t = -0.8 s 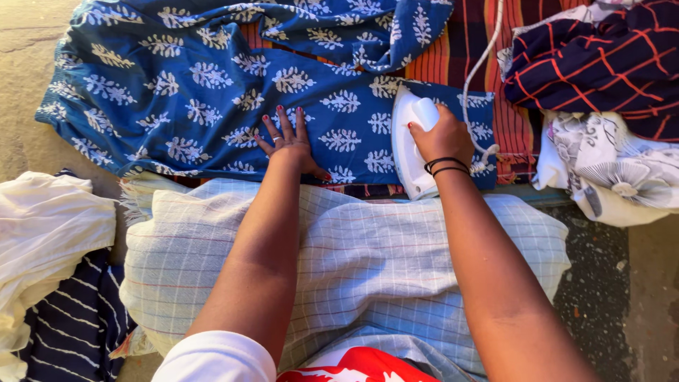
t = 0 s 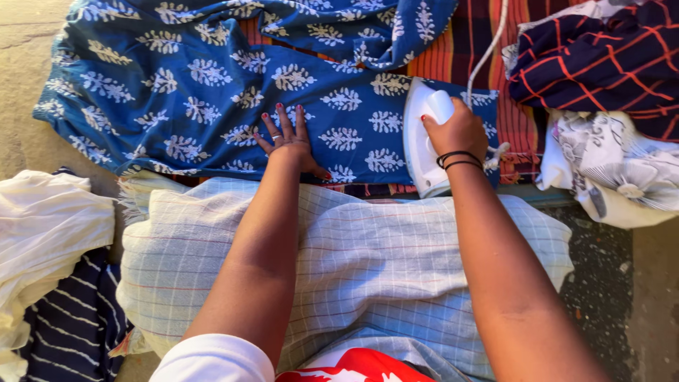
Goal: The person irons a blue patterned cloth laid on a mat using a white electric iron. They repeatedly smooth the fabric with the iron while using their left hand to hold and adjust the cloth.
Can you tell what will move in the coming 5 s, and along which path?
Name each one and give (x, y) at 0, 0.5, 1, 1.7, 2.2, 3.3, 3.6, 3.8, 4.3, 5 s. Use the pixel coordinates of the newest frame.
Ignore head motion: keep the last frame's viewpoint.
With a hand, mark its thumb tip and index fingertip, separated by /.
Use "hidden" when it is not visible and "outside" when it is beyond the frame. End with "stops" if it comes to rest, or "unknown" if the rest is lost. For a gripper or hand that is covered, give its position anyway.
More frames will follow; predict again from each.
white electric iron: (433, 139) (437, 136) (441, 149) (448, 142) (452, 144) (449, 152) (437, 156) (464, 156) (474, 147) (478, 148)
left hand: (328, 180)/(296, 106) (327, 181)/(295, 107) (329, 182)/(298, 108) (329, 181)/(298, 107) (329, 182)/(298, 109) (313, 128)/(288, 96) (318, 133)/(294, 95) (319, 136)/(294, 97) stops
right hand: (422, 120)/(449, 102) (430, 113)/(459, 97) (434, 133)/(461, 119) (442, 122)/(470, 107) (448, 122)/(474, 114) (445, 158)/(449, 126) (444, 169)/(434, 136) (461, 162)/(460, 133) (467, 135)/(496, 118) (473, 136)/(500, 125)

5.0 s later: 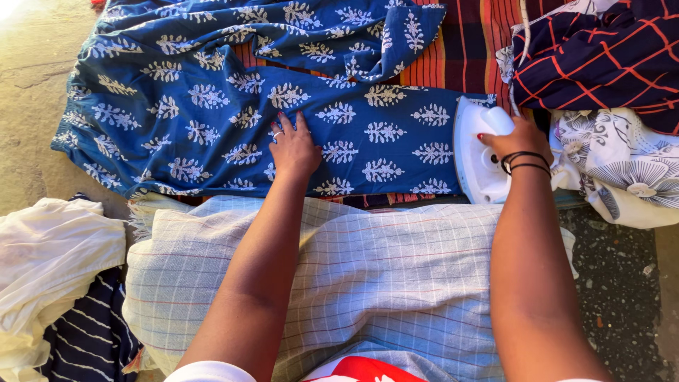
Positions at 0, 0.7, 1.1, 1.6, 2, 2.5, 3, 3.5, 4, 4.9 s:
white electric iron: (483, 151) (485, 145) (459, 142) (361, 144) (352, 146) (349, 152) (342, 154) (332, 153) (343, 163) (353, 161)
left hand: (319, 150)/(296, 111) (320, 153)/(297, 111) (281, 152)/(265, 109) (282, 120)/(263, 86) (280, 123)/(261, 96) (281, 121)/(262, 93) (280, 117)/(260, 90) (280, 115)/(260, 87) (278, 115)/(258, 88) (279, 117)/(262, 93)
right hand: (477, 139)/(505, 125) (477, 128)/(509, 114) (450, 133)/(466, 109) (346, 146)/(350, 119) (338, 147)/(343, 121) (335, 152)/(342, 126) (328, 153)/(335, 127) (317, 152)/(323, 127) (331, 164)/(335, 138) (339, 157)/(343, 128)

